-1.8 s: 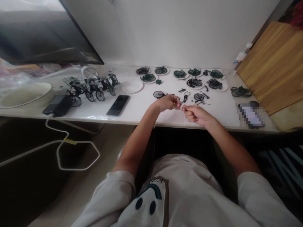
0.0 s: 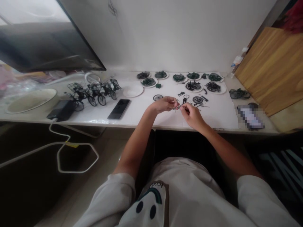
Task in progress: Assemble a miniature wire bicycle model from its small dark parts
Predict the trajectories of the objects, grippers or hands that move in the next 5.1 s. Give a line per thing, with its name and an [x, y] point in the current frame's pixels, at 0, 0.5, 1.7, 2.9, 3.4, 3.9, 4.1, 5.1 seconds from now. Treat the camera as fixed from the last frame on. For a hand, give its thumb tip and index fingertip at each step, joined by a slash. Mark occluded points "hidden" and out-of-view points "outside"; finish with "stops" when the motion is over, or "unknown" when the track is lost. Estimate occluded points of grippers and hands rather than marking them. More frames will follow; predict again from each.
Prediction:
left hand: [178, 109]/[175, 106] [175, 111]/[174, 106] [179, 104]/[176, 104] [180, 102]/[177, 106] [181, 102]/[177, 106] [181, 102]/[178, 107] [181, 101]/[178, 106] [180, 105]/[177, 105]

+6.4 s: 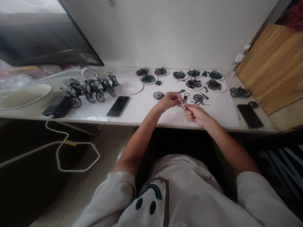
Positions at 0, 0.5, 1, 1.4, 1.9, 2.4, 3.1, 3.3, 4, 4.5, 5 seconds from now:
small dark screwdriver: [185, 105] [188, 105] [189, 105] [188, 105] [190, 105] [191, 105] [194, 102] [195, 102] [194, 103] [193, 103] [189, 105]
left hand: [185, 101]/[180, 102] [187, 99]/[182, 102] [188, 99]/[182, 102] [189, 101]/[183, 103] [188, 104]/[187, 107] [187, 105]/[187, 108] [185, 97]/[184, 101] [184, 96]/[183, 100] [184, 97]/[182, 102] [184, 97]/[182, 102] [183, 101]/[179, 104]
right hand: [182, 102]/[185, 110] [185, 105]/[184, 108] [185, 105]/[184, 109] [184, 103]/[186, 110] [187, 105]/[187, 110] [187, 105]/[185, 110] [188, 100]/[187, 103] [188, 101]/[187, 103] [188, 101]/[187, 103] [187, 102]/[186, 104] [186, 105]/[184, 106]

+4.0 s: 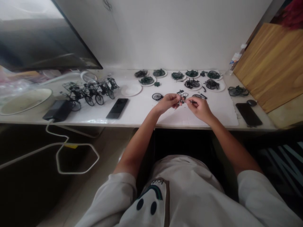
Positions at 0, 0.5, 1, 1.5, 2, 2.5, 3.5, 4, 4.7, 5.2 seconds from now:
small dark screwdriver: [192, 103] [191, 103] [187, 105] [186, 106] [184, 105] [186, 105] [187, 104] [188, 107] [191, 105] [191, 104]
left hand: [182, 97]/[180, 103] [182, 97]/[180, 103] [182, 102]/[177, 104] [181, 103]/[176, 103] [183, 102]/[178, 104] [182, 103]/[177, 103] [183, 100]/[181, 102] [185, 103]/[182, 105] [186, 99]/[184, 103] [184, 98]/[182, 103]
right hand: [186, 101]/[185, 103] [186, 102]/[185, 104] [184, 105]/[183, 106] [183, 101]/[182, 110] [183, 106]/[182, 107] [184, 102]/[182, 110] [186, 105]/[184, 109] [185, 105]/[188, 111] [185, 104]/[184, 107] [185, 103]/[185, 106]

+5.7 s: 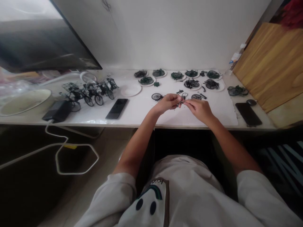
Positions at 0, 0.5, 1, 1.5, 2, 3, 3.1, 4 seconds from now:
small dark screwdriver: [190, 104] [188, 106] [184, 107] [188, 104] [187, 104] [191, 103] stops
left hand: [183, 98]/[182, 103] [184, 103]/[179, 104] [181, 105]/[178, 106] [183, 102]/[181, 105] [184, 102]/[181, 105] [181, 101]/[184, 100] [181, 101]/[184, 100] unknown

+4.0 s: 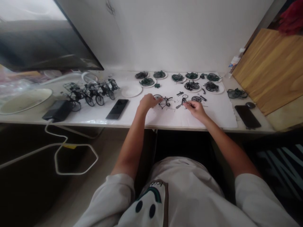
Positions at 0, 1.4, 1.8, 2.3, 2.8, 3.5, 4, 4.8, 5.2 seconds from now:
miniature bicycle frame with one wheel: hidden [159, 98] [159, 97] [160, 88] [175, 90] [182, 98] [182, 99] [183, 101] [183, 102]
right hand: [184, 104]/[184, 106] [183, 105]/[183, 107] [183, 106]/[183, 107] [182, 105]/[183, 107] [185, 102]/[184, 105] [191, 98]/[188, 102] [194, 97]/[194, 103] [193, 99]/[193, 102] [191, 100]/[194, 104]

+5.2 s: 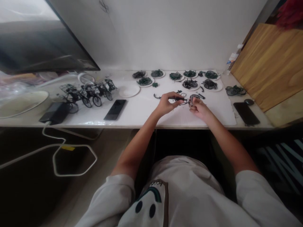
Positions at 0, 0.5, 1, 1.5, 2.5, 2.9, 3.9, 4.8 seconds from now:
miniature bicycle frame with one wheel: [181, 100] [180, 100] [181, 101] [181, 102] [181, 102] [176, 98] [152, 88] [162, 95]
small dark screwdriver: [191, 103] [190, 103] [191, 104] [191, 104] [191, 103] [189, 99] [191, 97] hidden
left hand: [185, 101]/[183, 98] [184, 103]/[183, 99] [183, 104]/[183, 101] [184, 104]/[183, 101] [185, 103]/[184, 100] [179, 93]/[177, 96] [154, 85]/[152, 85] [158, 99]/[162, 96]
right hand: [189, 98]/[193, 102] [189, 101]/[191, 103] [187, 106]/[191, 104] [187, 108]/[190, 104] [186, 104]/[193, 103] [187, 100]/[187, 99] [190, 95]/[190, 98] unknown

